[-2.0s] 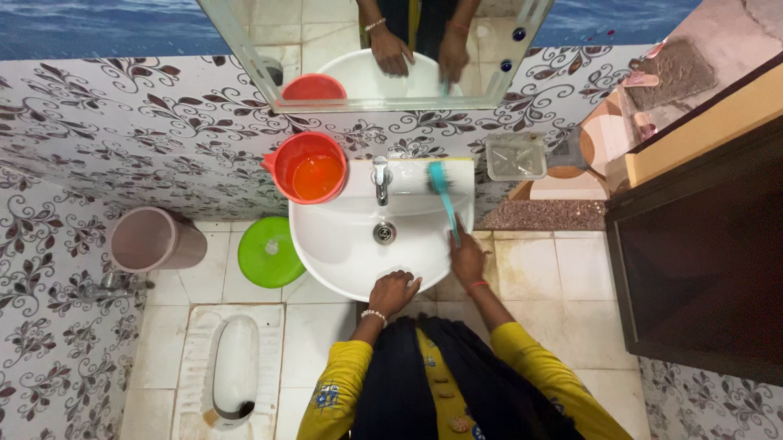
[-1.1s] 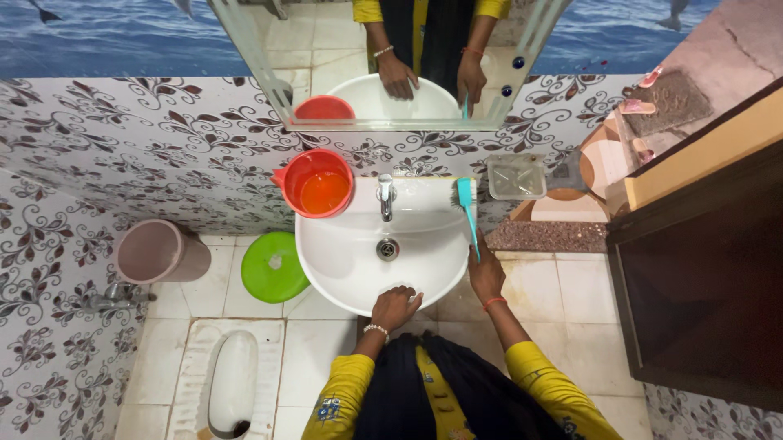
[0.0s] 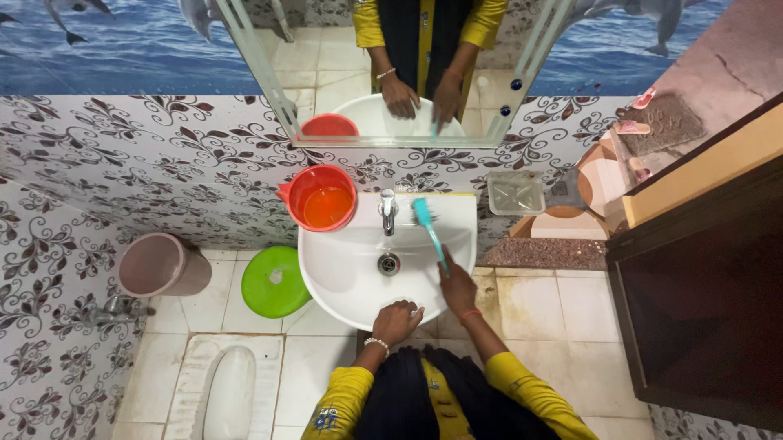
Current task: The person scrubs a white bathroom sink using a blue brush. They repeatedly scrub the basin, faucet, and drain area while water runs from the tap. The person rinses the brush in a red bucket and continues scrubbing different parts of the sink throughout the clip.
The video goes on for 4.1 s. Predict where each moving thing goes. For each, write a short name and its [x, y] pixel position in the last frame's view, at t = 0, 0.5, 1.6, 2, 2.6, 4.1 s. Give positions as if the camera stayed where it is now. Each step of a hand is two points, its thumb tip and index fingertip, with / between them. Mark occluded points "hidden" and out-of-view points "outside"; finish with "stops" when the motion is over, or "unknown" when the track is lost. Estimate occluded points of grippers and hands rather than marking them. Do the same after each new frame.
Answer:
turquoise scrub brush: [431, 230] [429, 229] [461, 234] [419, 236] stops
right hand: [439, 266]/[443, 245] [438, 264]/[443, 243] [466, 270]/[471, 250] [431, 270]/[435, 249] stops

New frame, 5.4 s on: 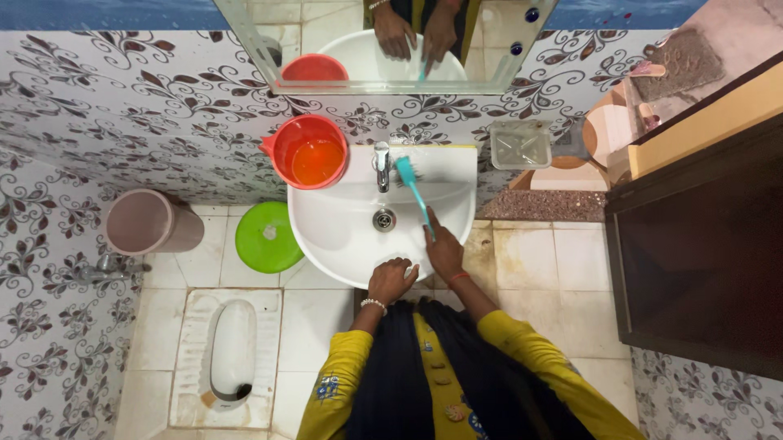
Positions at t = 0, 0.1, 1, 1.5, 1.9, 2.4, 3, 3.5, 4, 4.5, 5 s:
turquoise scrub brush: [416, 193] [417, 193] [474, 193] [417, 197] [464, 184] [484, 180] [454, 180] [410, 183] [455, 172] [470, 177] [411, 187]
right hand: [426, 230]/[429, 207] [431, 232]/[435, 209] [475, 230]/[483, 209] [428, 232]/[433, 210] [464, 221]/[473, 201] [483, 215]/[493, 194] [460, 216]/[467, 195] [425, 221]/[429, 199] [458, 208]/[465, 186] [471, 210]/[479, 190] [426, 223]/[429, 201]

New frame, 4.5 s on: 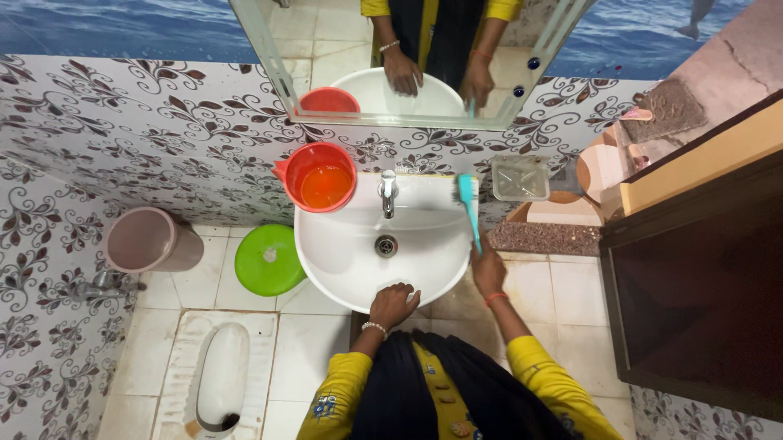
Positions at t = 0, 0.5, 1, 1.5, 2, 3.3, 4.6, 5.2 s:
turquoise scrub brush: [471, 211] [414, 219] [441, 217] [474, 230] [448, 231] [419, 227] [414, 228] [435, 220]
right hand: [472, 244]/[479, 225] [427, 255]/[431, 233] [446, 253]/[452, 233] [478, 265]/[484, 246] [456, 267]/[461, 246] [431, 260]/[436, 239] [427, 262]/[430, 240] [443, 256]/[447, 236]

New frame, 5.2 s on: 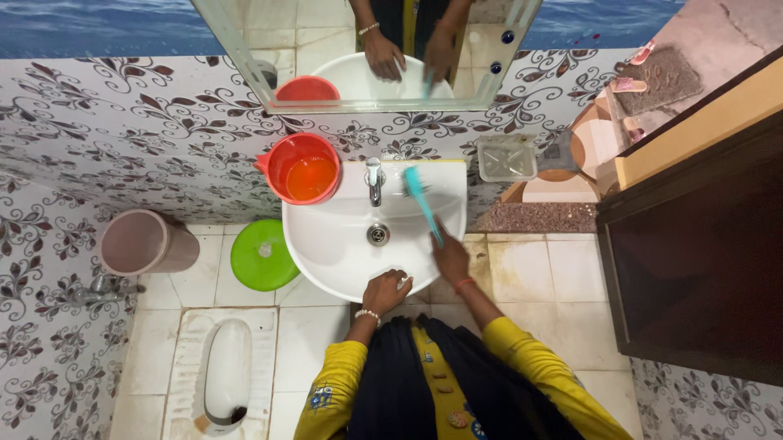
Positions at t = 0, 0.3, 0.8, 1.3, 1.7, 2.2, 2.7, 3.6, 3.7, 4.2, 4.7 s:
turquoise scrub brush: [423, 202] [450, 201] [406, 193] [433, 189] [447, 191] [401, 198] [455, 195] [407, 198] [402, 201] [448, 191] [466, 193]
right hand: [433, 237]/[437, 217] [456, 236]/[461, 218] [415, 224]/[418, 203] [438, 222]/[444, 203] [449, 221]/[457, 200] [411, 231]/[414, 209] [459, 230]/[466, 208] [419, 231]/[424, 210] [413, 234]/[416, 213] [450, 222]/[457, 202] [465, 225]/[473, 206]

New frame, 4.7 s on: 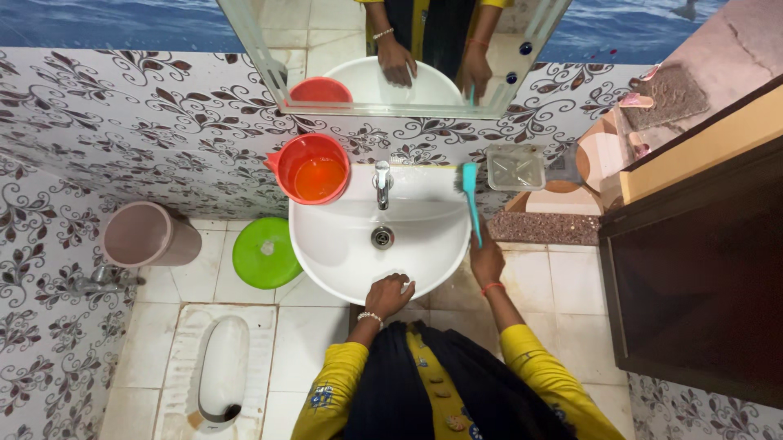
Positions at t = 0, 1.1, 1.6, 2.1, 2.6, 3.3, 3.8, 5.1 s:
turquoise scrub brush: [472, 202] [411, 202] [475, 199] [444, 204] [416, 210] [432, 214] [468, 211] [450, 214]
right hand: [470, 234]/[479, 215] [421, 236]/[425, 215] [474, 234]/[484, 214] [446, 238]/[455, 218] [423, 247]/[430, 226] [440, 252]/[446, 231] [470, 246]/[479, 227] [444, 245]/[457, 226]

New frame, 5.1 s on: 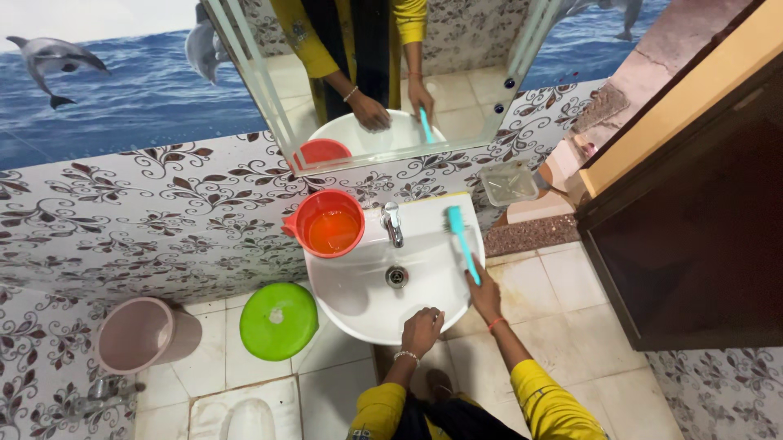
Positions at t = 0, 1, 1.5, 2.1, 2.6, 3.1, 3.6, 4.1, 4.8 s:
turquoise scrub brush: [462, 241] [467, 225] [475, 216] [464, 220] [425, 232] [482, 220] [453, 230] [440, 241] [453, 244]
right hand: [465, 271]/[471, 250] [474, 260]/[476, 237] [484, 247]/[485, 228] [476, 249]/[475, 231] [443, 261]/[438, 241] [493, 252]/[492, 233] [469, 260]/[468, 240] [455, 271]/[452, 249] [469, 275]/[467, 253]

